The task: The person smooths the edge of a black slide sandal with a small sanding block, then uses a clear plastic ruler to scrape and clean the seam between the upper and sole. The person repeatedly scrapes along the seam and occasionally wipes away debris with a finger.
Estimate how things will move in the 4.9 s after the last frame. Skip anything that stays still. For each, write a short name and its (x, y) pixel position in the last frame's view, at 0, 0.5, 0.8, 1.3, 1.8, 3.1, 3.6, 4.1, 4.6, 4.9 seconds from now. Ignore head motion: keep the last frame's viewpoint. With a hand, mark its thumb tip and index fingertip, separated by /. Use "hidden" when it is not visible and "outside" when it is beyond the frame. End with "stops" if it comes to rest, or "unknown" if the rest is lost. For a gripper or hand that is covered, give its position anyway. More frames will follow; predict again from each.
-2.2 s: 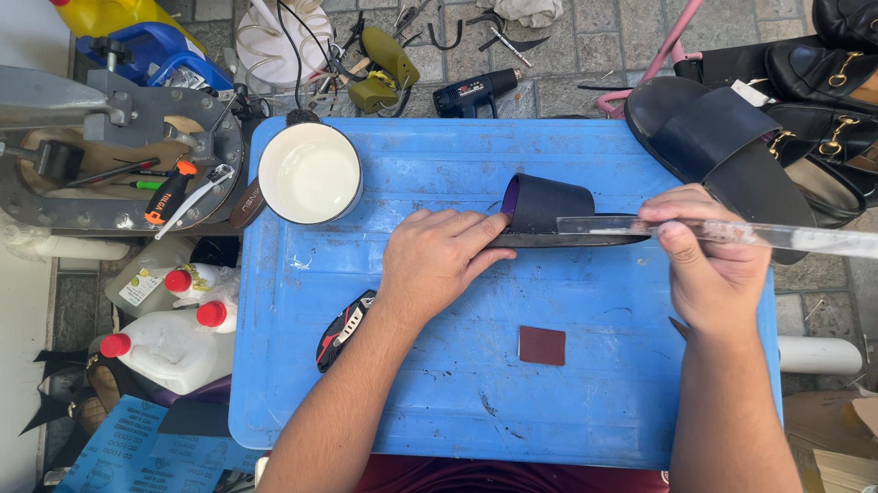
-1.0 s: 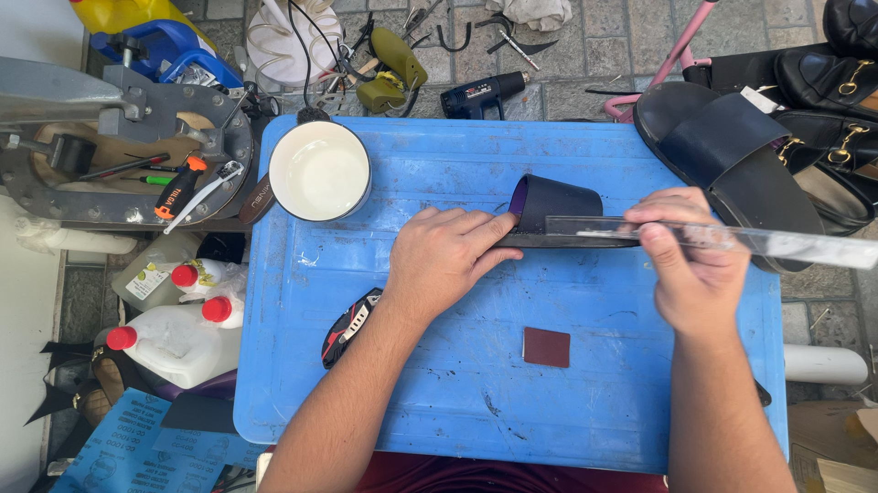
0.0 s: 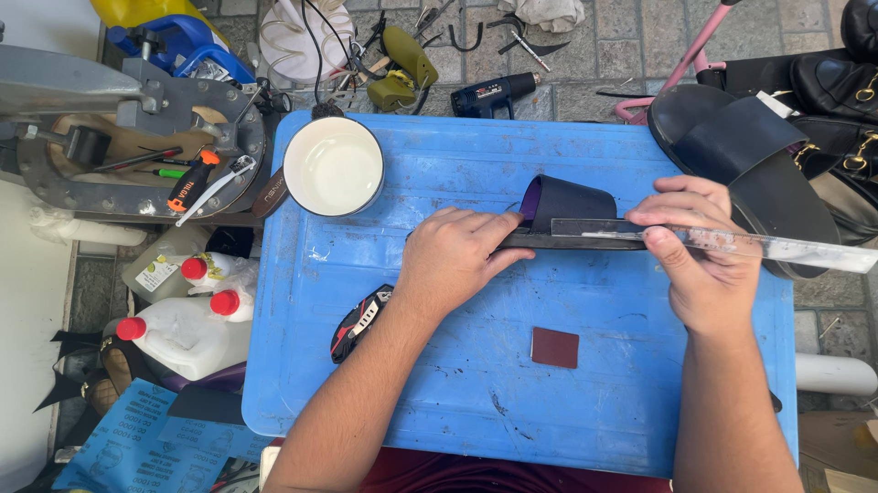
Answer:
clear plastic ruler: (712, 242) (680, 254) (696, 248) (681, 250) (687, 249) (695, 243) (695, 247) (710, 236) (775, 183) (798, 217)
left hand: (532, 259)/(515, 219) (533, 258)/(514, 220) (533, 259)/(516, 221) (533, 260)/(516, 222) (533, 259)/(516, 219) (524, 236)/(512, 227) (533, 239)/(501, 218) (520, 240)/(510, 216) (553, 262)/(557, 198) (553, 262)/(556, 192)
right hand: (634, 229)/(632, 218) (612, 239)/(612, 226) (620, 231)/(620, 219) (614, 233)/(618, 218) (614, 232)/(616, 217) (676, 245)/(667, 219) (672, 246)/(665, 220) (697, 234)/(678, 218) (769, 234)/(827, 156) (742, 231)/(791, 176)

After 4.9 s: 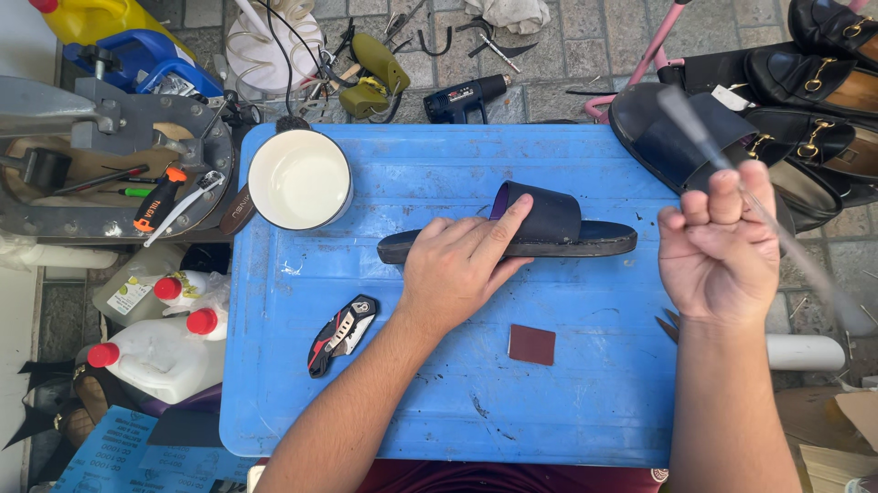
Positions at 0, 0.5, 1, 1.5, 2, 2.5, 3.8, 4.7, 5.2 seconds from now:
clear plastic ruler: (759, 208) (689, 185) (721, 211) (727, 230) (711, 250) (706, 253) (670, 260) (671, 262) (697, 248)
right hand: (708, 223)/(750, 168) (697, 196)/(717, 172) (677, 237)/(701, 210) (666, 237)/(694, 237) (645, 246)/(677, 245) (638, 255)/(663, 251) (600, 260)/(629, 246) (599, 263)/(625, 247) (614, 254)/(639, 244)

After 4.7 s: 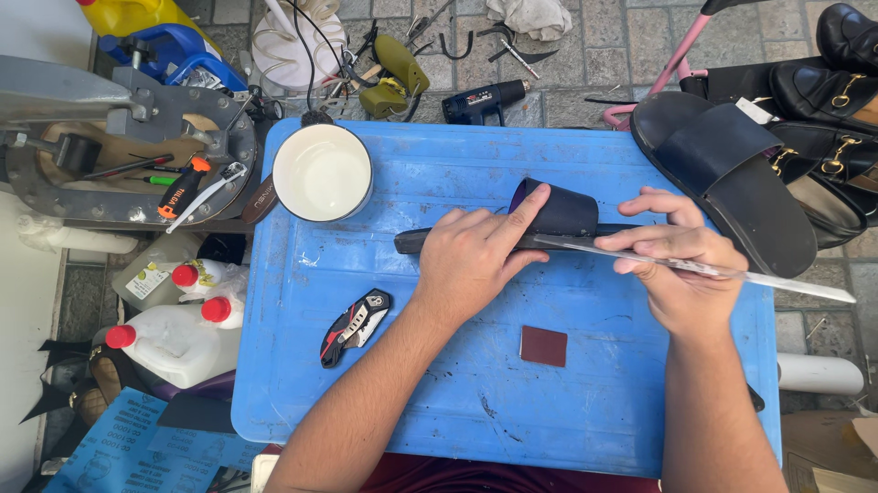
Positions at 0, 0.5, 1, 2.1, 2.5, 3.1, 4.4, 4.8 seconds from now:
clear plastic ruler: (691, 266) (719, 254) (702, 251) (710, 252) (684, 252) (654, 257) (733, 263) (726, 260)
right hand: (618, 264)/(646, 250) (634, 256)/(659, 247) (624, 252)/(649, 245) (626, 249)/(654, 239) (612, 255)/(636, 245) (594, 257)/(611, 246) (660, 257)/(678, 249) (657, 258)/(669, 246)

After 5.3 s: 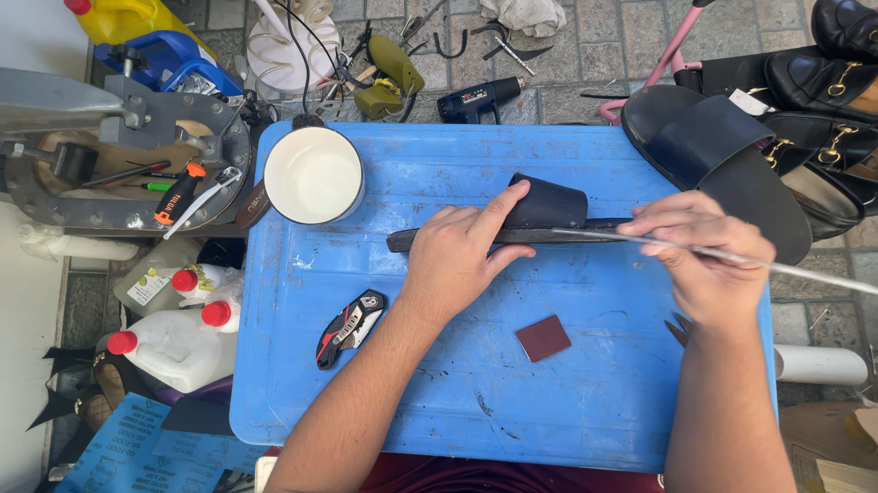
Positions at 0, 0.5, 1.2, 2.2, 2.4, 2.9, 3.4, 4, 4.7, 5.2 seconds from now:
clear plastic ruler: (716, 253) (706, 252) (696, 255) (699, 256) (725, 252) (722, 242) (743, 229) (745, 239) (724, 258) (740, 242)
right hand: (639, 252)/(654, 244) (645, 249)/(661, 241) (634, 253)/(651, 245) (639, 249)/(656, 247) (642, 251)/(664, 243) (651, 240)/(671, 233) (682, 235)/(703, 235) (685, 239)/(705, 237) (632, 243)/(668, 229) (638, 236)/(644, 234)

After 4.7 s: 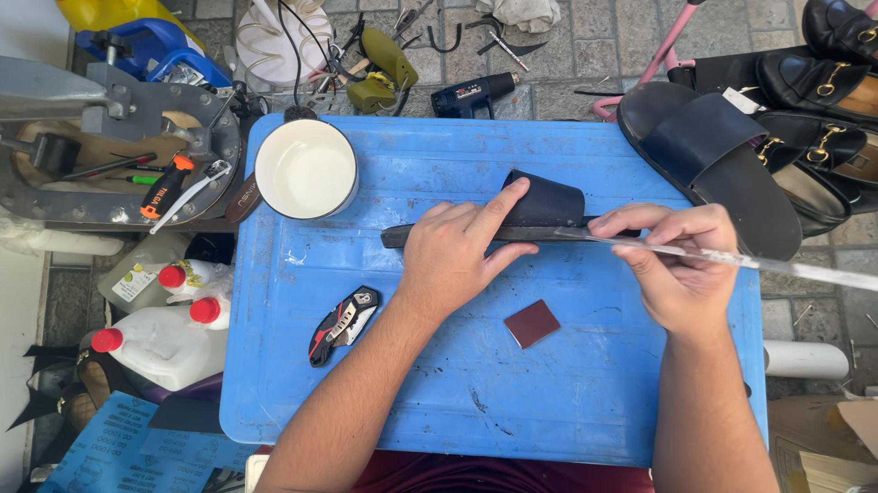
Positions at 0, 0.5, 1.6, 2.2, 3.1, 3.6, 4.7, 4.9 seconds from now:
clear plastic ruler: (719, 256) (735, 239) (737, 243) (720, 264) (735, 248) (736, 243) (738, 240) (727, 249)
right hand: (628, 241)/(663, 227) (633, 234)/(639, 231) (635, 235)/(637, 238) (623, 248)/(624, 244) (638, 236)/(642, 234) (633, 238)/(637, 237) (639, 243)/(641, 234) (627, 247)/(627, 241)

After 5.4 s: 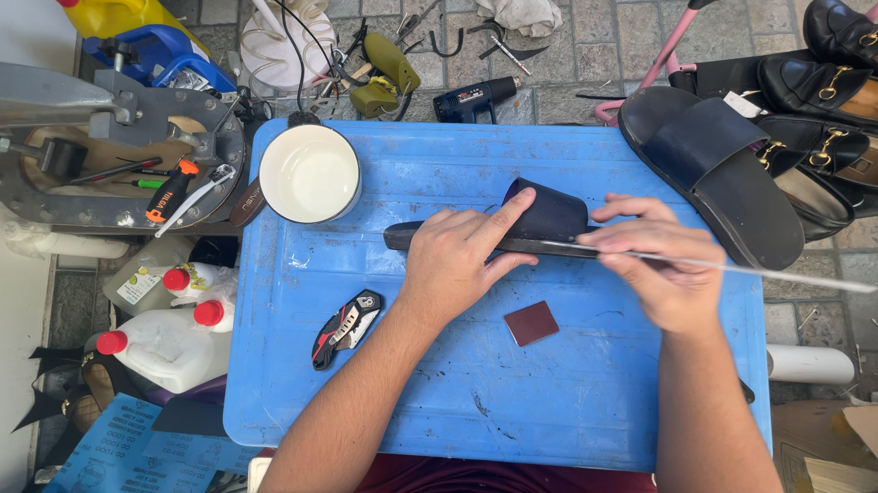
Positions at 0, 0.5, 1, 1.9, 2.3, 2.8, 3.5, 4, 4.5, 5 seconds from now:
clear plastic ruler: (708, 264) (725, 272) (642, 298) (670, 255) (669, 253) (677, 250) (672, 262) (675, 263) (661, 269) (656, 269)
left hand: (536, 267)/(529, 188) (536, 267)/(527, 189) (536, 267)/(530, 188) (515, 256)/(490, 224) (529, 253)/(500, 223) (508, 257)/(504, 235) (507, 230)/(503, 210) (493, 226)/(487, 227) stops
right hand: (600, 261)/(605, 248) (608, 265)/(616, 250) (568, 282)/(568, 266) (633, 213)/(640, 189) (634, 211)/(639, 188) (640, 206)/(643, 183) (619, 246)/(639, 236) (600, 246)/(617, 241) stops

